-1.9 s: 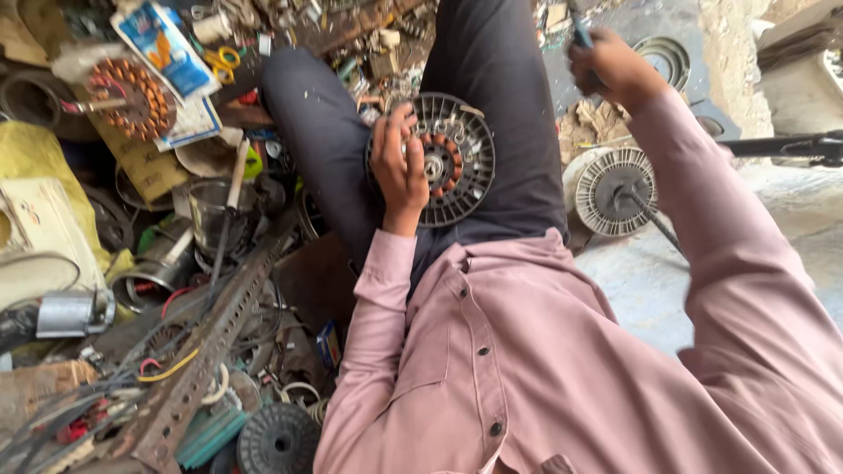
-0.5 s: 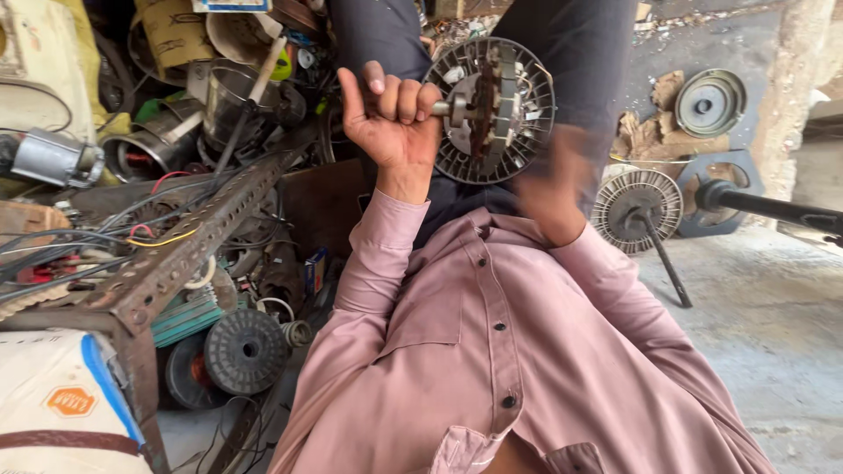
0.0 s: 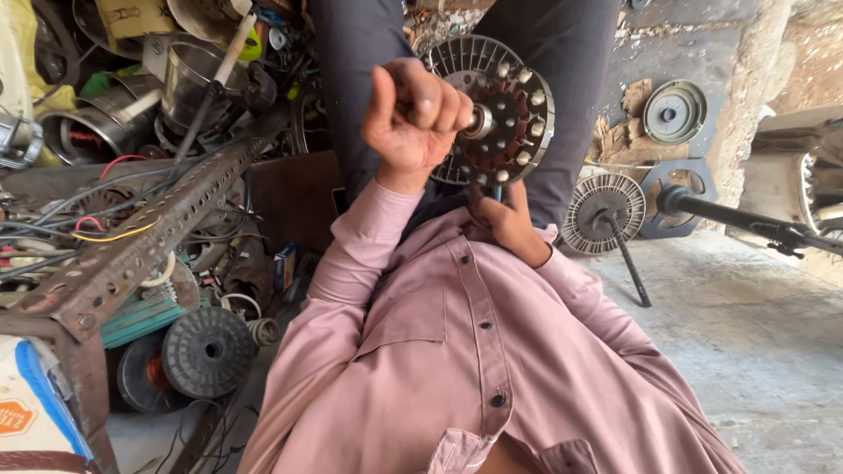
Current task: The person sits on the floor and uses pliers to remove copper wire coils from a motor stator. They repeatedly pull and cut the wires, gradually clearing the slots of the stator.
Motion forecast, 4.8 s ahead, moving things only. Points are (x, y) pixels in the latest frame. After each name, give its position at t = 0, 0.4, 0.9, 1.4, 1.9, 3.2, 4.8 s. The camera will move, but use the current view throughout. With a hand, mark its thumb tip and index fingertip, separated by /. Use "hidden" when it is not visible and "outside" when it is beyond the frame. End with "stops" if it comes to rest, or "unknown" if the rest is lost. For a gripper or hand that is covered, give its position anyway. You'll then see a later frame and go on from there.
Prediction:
motor stator with copper coils and shaft: (501, 124) (457, 140) (466, 114) (471, 117) (467, 122) (467, 130) (467, 130)
teal-handled pliers: (494, 195) (613, 139) (527, 118) (537, 107) (523, 119) (544, 104) hidden
left hand: (373, 76)/(421, 115) (463, 115)/(457, 149) (507, 142)/(469, 144) (449, 136)/(475, 124) (453, 141)/(450, 128) (430, 149)/(423, 131) (461, 87)/(470, 64)
right hand: (483, 197)/(487, 162) (569, 167)/(588, 145) (505, 133)/(529, 120) (516, 123)/(531, 112) (510, 133)/(526, 126) (526, 124)/(537, 115) unknown

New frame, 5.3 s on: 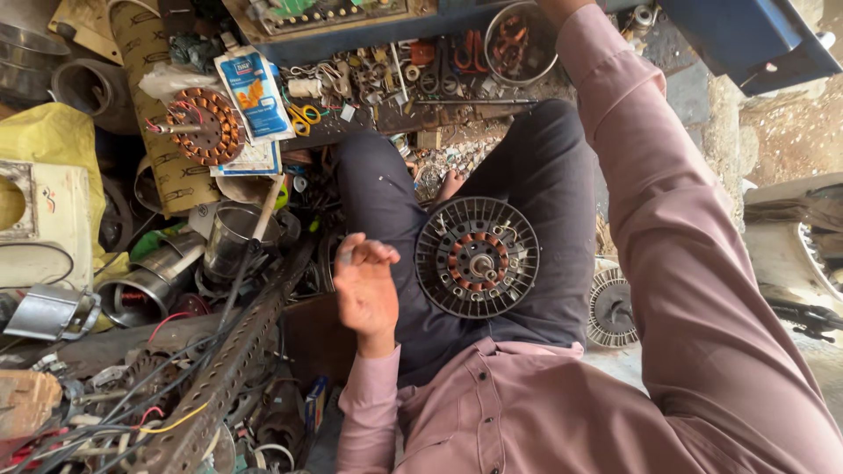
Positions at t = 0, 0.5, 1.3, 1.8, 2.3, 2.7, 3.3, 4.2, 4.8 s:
snips with yellow and red handles: hidden hidden (517, 371) (526, 394) (546, 431) (543, 405) (546, 395) (544, 343) (568, 331)
left hand: (333, 283)/(359, 236) (317, 311)/(335, 265) (493, 368)/(552, 363) (491, 401)/(539, 407) (518, 394)/(548, 382) (522, 375)/(544, 350) (529, 366)/(549, 342) (512, 320)/(533, 310) (507, 375)/(499, 354)

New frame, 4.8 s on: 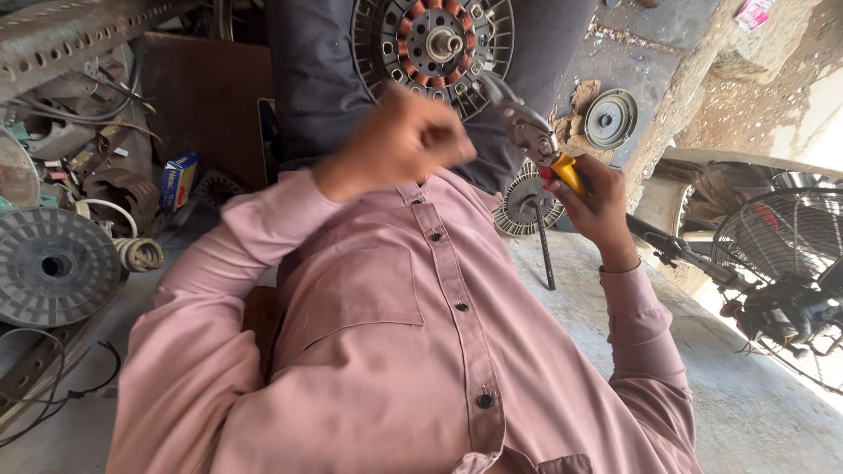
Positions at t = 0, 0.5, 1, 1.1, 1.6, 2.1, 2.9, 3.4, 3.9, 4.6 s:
motor stator with copper coils and shaft: (437, 42) (438, 66) (460, 60) (466, 68) (467, 68) (469, 86) (460, 77) (466, 72) (471, 73) (471, 81)
snips with yellow and red handles: (537, 142) (519, 158) (523, 132) (522, 142) (523, 154) (522, 162) (525, 167) (527, 144) (526, 158) (525, 160)
left hand: (472, 147)/(466, 130) (476, 88)/(490, 12) (497, 68)/(477, 75) (501, 71)/(476, 78) (507, 78)/(519, 19) (510, 92)/(510, 43) (501, 107)/(486, 55) (513, 91)/(518, 37) (515, 101)/(534, 25) (515, 110)/(541, 22)
right hand: (547, 180)/(557, 174) (541, 186)/(544, 174) (540, 164)/(550, 157) (540, 163)/(552, 156) (534, 186)/(530, 157) (514, 190)/(528, 186) (527, 197)/(542, 197) (526, 159)/(542, 171) (543, 196)/(525, 174) (511, 186)/(525, 179)

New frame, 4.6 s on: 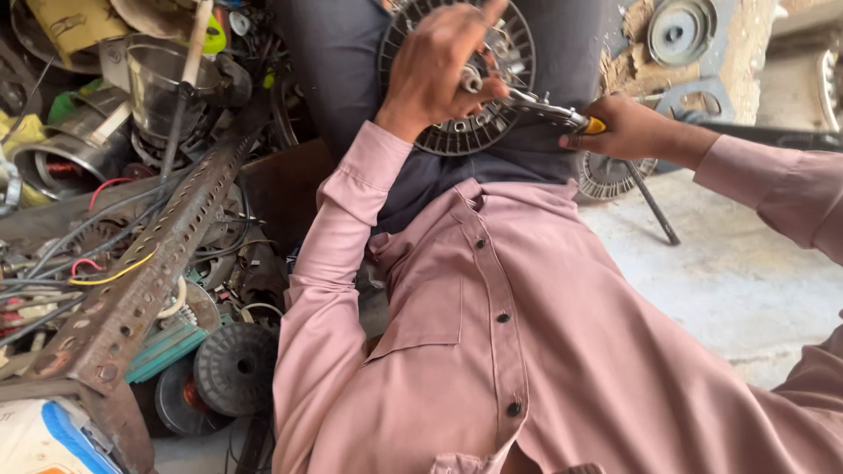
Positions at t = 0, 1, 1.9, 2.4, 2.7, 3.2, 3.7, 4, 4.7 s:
snips with yellow and red handles: (564, 117) (549, 103) (569, 104) (570, 108) (565, 123) (553, 112) (556, 112) (553, 106) (560, 127)
left hand: (504, 97)/outside (487, 90)/(488, 8) (497, 88)/(476, 42) (501, 85)/outside (492, 104)/outside (496, 100)/(481, 9) (497, 103)/(473, 23) (499, 101)/(474, 25) (494, 102)/outside
right hand: (557, 151)/(574, 135) (555, 122)/(585, 118) (575, 150)/(589, 134) (577, 139)/(597, 132) (584, 155)/(606, 144) (560, 140)/(583, 132) (582, 144)/(561, 98) (559, 150)/(576, 132) (574, 159)/(595, 155)

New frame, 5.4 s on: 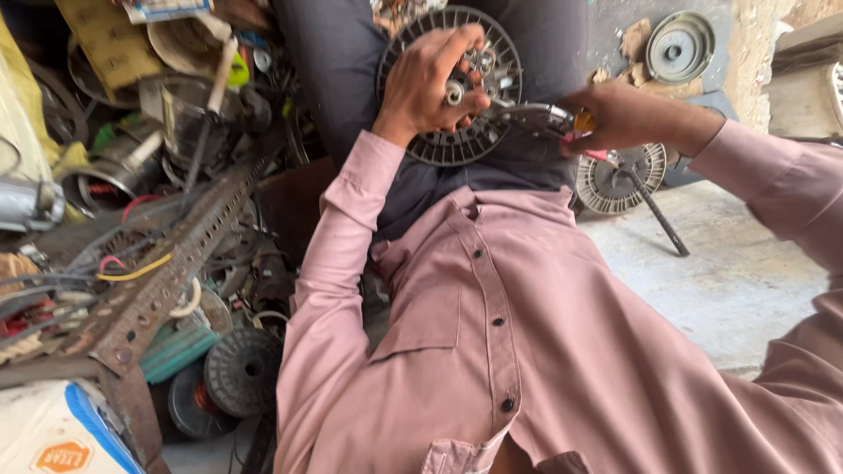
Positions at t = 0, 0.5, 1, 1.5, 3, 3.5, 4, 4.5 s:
motor stator with copper coils and shaft: (452, 91) (457, 93) (452, 97) (449, 94) (451, 85) (456, 95) (451, 81) (444, 71)
snips with yellow and red handles: (553, 121) (551, 128) (559, 132) (549, 115) (559, 121) (555, 127) (552, 134) (550, 144)
left hand: (493, 107)/(479, 47) (496, 106)/(482, 44) (493, 98)/(457, 31) (479, 116)/(480, 26) (486, 104)/(460, 20) (485, 116)/(478, 15) (481, 115)/(468, 36) (476, 105)/(464, 29)
right hand: (562, 155)/(559, 120) (557, 161)/(572, 152) (566, 165)/(583, 158) (554, 150)/(572, 142) (567, 154)/(590, 146) (564, 154)/(584, 147) (571, 160)/(562, 136) (549, 172)/(584, 164)

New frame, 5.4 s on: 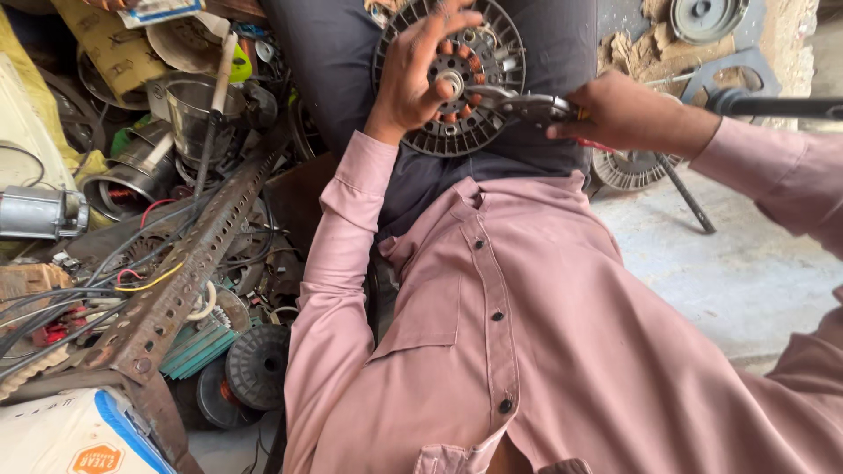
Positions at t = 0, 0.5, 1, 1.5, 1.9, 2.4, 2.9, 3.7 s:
snips with yellow and red handles: (548, 109) (552, 116) (552, 116) (566, 117) (552, 121) (556, 110) (551, 113) (610, 82)
left hand: (447, 94)/outside (455, 80)/(472, 8) (452, 83)/(478, 21) (448, 80)/(449, 19) (453, 86)/(471, 19) (453, 84)/(468, 24) (452, 85)/(470, 29) (444, 93)/(457, 37)
right hand: (554, 141)/(579, 133) (591, 145)/(573, 112) (567, 149)/(584, 143) (571, 149)/(595, 141) (567, 146)/(579, 132) (585, 148)/(574, 100) (562, 152)/(574, 132) (606, 102)/(595, 104)

